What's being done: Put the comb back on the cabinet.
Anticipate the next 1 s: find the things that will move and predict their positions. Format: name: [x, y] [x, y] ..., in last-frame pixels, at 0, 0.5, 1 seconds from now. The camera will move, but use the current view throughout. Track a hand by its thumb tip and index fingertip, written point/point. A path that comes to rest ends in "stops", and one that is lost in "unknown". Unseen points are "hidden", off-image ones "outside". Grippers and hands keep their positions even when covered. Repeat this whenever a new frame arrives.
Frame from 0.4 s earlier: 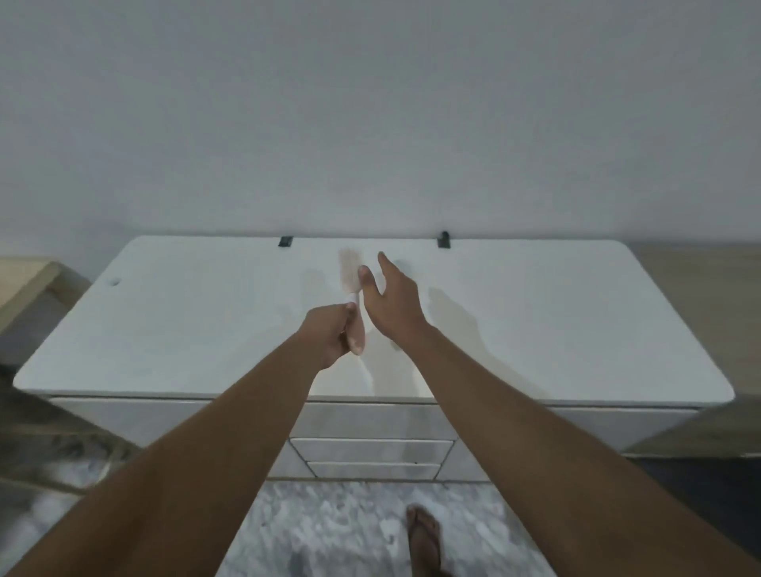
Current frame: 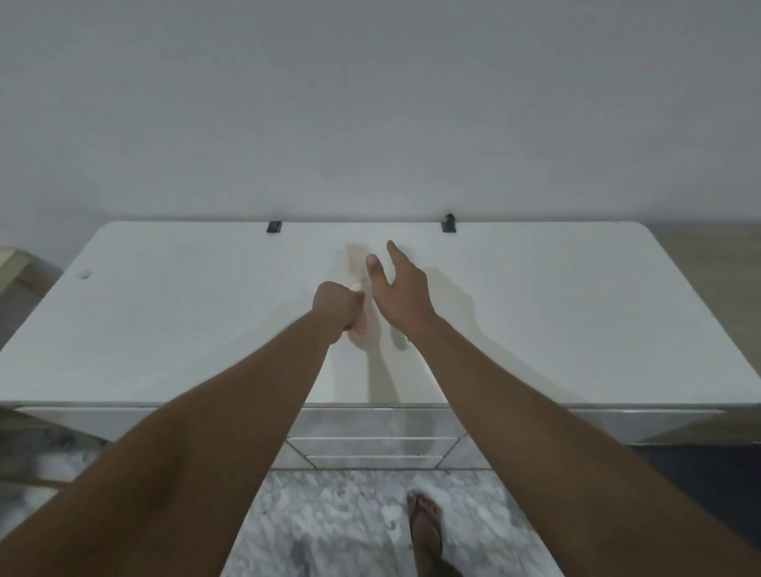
pink comb: [359, 293] [370, 291] [377, 292]
left hand: [360, 294]/[357, 310] [368, 297]/[366, 309] [372, 296]/[378, 299]

